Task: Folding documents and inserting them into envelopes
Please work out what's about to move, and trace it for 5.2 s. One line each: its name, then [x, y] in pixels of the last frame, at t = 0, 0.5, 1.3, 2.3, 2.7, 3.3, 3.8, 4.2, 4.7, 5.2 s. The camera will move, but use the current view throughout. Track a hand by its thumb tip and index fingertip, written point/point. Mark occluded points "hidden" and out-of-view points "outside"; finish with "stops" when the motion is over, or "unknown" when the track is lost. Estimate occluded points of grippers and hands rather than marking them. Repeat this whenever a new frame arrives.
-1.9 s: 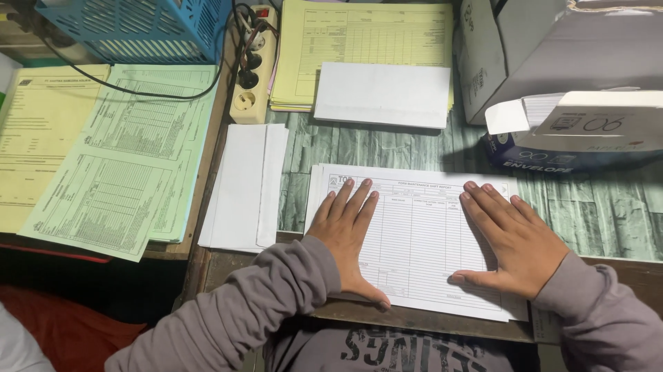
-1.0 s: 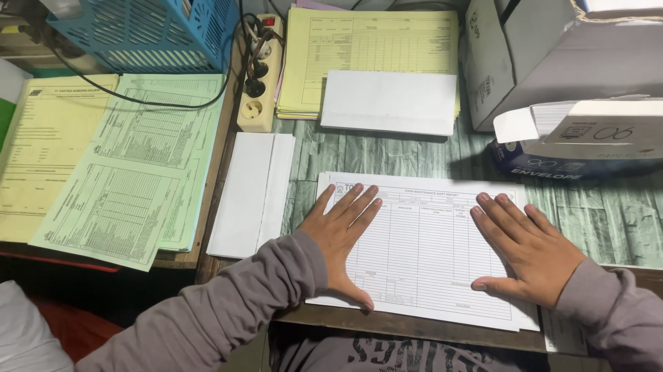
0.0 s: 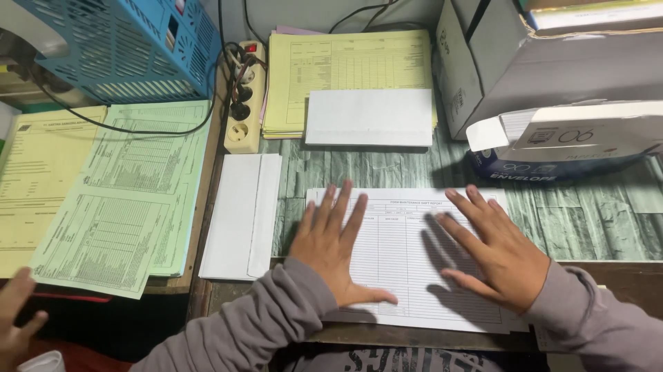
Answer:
white envelope: [369, 117] [369, 116] [373, 133] [385, 154] [381, 172] [372, 141] [369, 148] [393, 118] [425, 114] [372, 166]
illustrated white leaflet: hidden hidden hidden hidden hidden hidden hidden [334, 132] [318, 139] [320, 138]
left hand: [392, 305]/[364, 196] [361, 190]/[363, 159] [333, 163]/[331, 153] [342, 167]/[358, 168] [338, 194]/[357, 179] [350, 173]/[352, 168] [358, 171]/[349, 163] [337, 153]/[334, 161] [309, 152]/[265, 125] [341, 166]/[336, 195]
right hand: [445, 277]/[437, 216] [408, 146]/[398, 121] [422, 166]/[479, 152] [403, 160]/[388, 142] [405, 162]/[388, 146] [403, 164]/[400, 144] [384, 179]/[383, 162] [419, 142]/[422, 130] [468, 123]/[464, 103] [388, 162]/[382, 154]

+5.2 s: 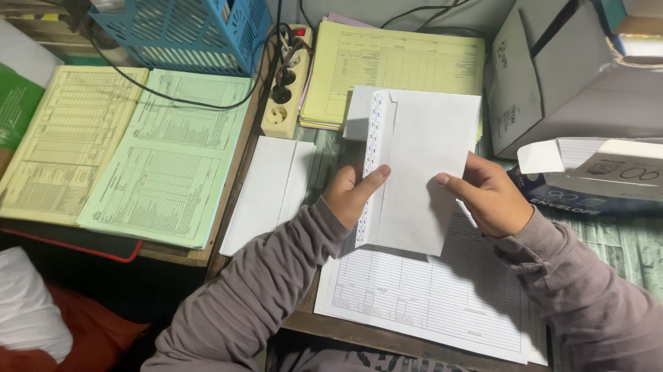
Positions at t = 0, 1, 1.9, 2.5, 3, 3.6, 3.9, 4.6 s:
white envelope: [418, 172] [423, 173] [406, 130] [429, 178] [279, 189] [275, 192] [279, 194] [290, 201]
illustrated white leaflet: [368, 134] [370, 115] [421, 192] [418, 113] [476, 140] [454, 168] [412, 215] [434, 244]
white TOP table form: [427, 277] [427, 277] [427, 277] [427, 277] [427, 277] [427, 277] [413, 258] [433, 274]
left hand: [385, 166]/[373, 195] [395, 170]/[382, 192] [382, 160]/[361, 200] [400, 224]/[396, 158] [299, 218]/[253, 188] [297, 212]/[242, 187] [308, 203]/[245, 166] [317, 161]/[246, 108]
right hand: [434, 170]/[429, 161] [453, 178]/[432, 174] [454, 163]/[446, 151] [472, 185]/[469, 197] [531, 149]/[506, 129] [499, 169]/[473, 159] [442, 250]/[417, 217] [473, 305]/[445, 258]

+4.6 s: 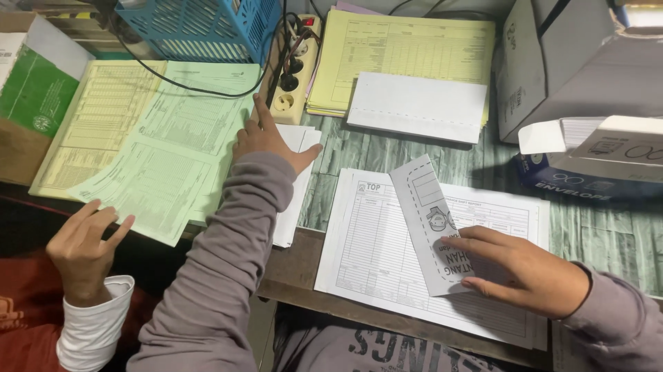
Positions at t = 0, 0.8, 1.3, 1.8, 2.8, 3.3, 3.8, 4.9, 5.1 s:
white envelope: [292, 181] [298, 173] [278, 177] stops
illustrated white leaflet: [432, 225] [442, 223] [468, 174] [462, 195] [473, 181] [468, 201] [443, 263] [433, 254] [433, 254]
white TOP table form: [430, 254] [442, 249] [438, 264] [438, 264] [438, 264] [438, 264] hidden hidden hidden
left hand: [321, 146]/[254, 95] [332, 146]/[264, 100] [430, 239]/[426, 228] [439, 216]/[435, 201] [388, 181]/[392, 172] [351, 184]/[359, 174] [341, 223]/[349, 229] [428, 305]/[439, 232] [426, 301]/[437, 227]
right hand: [467, 284]/[442, 239] [471, 276]/[447, 241] [491, 235]/[512, 210] [459, 240]/[486, 221] [512, 229]/[514, 203] [549, 253]/[582, 191] [548, 284]/[541, 283] [463, 279]/[451, 230] [430, 283]/[435, 218]

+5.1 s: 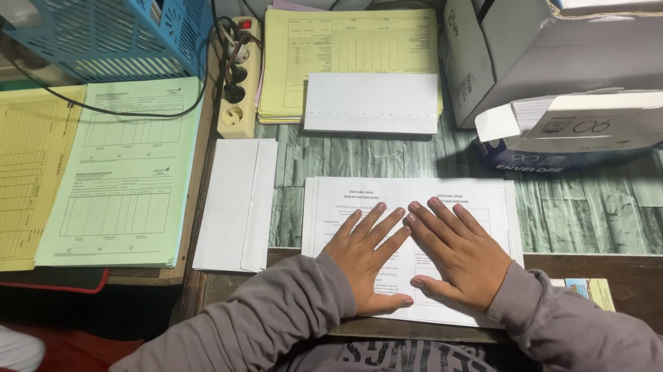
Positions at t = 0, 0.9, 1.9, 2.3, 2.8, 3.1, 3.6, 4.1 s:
white envelope: [371, 102] [371, 102] [371, 102] [371, 102] [371, 102] [371, 113] [346, 148] [372, 149]
left hand: [411, 303]/[410, 225] [383, 301]/[339, 212] [372, 313]/[358, 222] [388, 269]/[355, 212] [391, 217]/[373, 203] [379, 187]/[363, 169] [342, 154]/[333, 158] [343, 165]/[304, 130]
right hand: [412, 283]/[406, 217] [463, 280]/[472, 203] [460, 305]/[462, 219] [443, 263]/[454, 204] [426, 140]/[412, 114] [426, 161]/[415, 132] [381, 244]/[374, 199] [414, 165]/[406, 140]

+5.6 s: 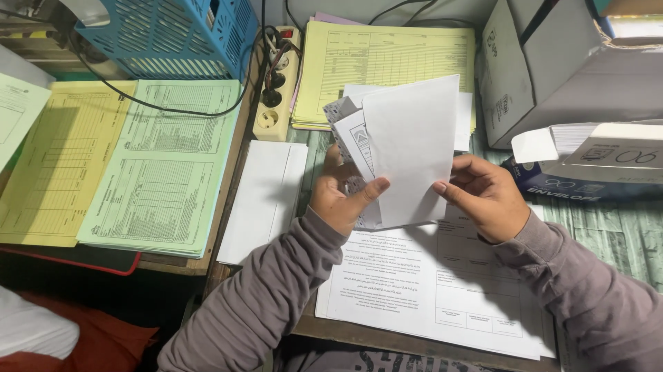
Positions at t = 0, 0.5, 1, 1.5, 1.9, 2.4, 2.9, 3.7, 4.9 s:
white envelope: [406, 153] [458, 143] [405, 190] [411, 185] [416, 180] [410, 187] [412, 191] [415, 197] [247, 202]
white TOP table form: [357, 145] [332, 155] [367, 222] hidden hidden hidden hidden [430, 114] [428, 149]
left hand: [391, 184]/[374, 159] [323, 143]/[309, 129] [353, 182]/[357, 178] [346, 178]/[360, 180] [382, 182]/[364, 210] [378, 166]/[365, 200] [375, 168]/[357, 190] [402, 195]/[373, 166] [252, 248]/[229, 224]
right hand: [436, 185]/[436, 171] [482, 181]/[476, 151] [447, 174]/[446, 174] [435, 184]/[446, 174] [439, 182]/[436, 164] [433, 183]/[423, 175] [433, 192]/[425, 185] [435, 201]/[434, 162] [469, 192]/[460, 142]

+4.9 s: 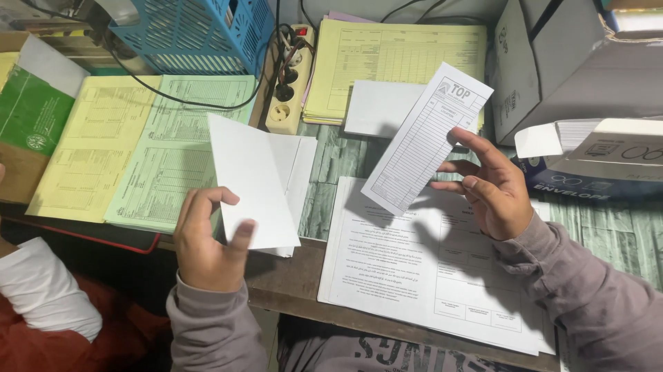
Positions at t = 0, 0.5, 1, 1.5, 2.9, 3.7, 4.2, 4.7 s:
white envelope: [252, 183] [261, 175] [274, 190] [277, 190] [272, 185] stops
white TOP table form: [427, 139] [427, 138] [426, 139] [427, 142] [424, 162] [429, 256] stops
left hand: [253, 224]/[235, 204] [267, 225]/[280, 215] [287, 245]/[288, 217] [293, 238]/[291, 216] [351, 148]/[348, 141] [350, 227]/[343, 179] [349, 240]/[345, 184] [348, 239]/[332, 209]
right hand: [465, 181]/[459, 133] [467, 181]/[459, 133] [465, 180]/[458, 132] [463, 175]/[457, 134] [469, 168]/[470, 161] [516, 272]/[515, 255] [528, 276]/[503, 234] [526, 273]/[504, 233]

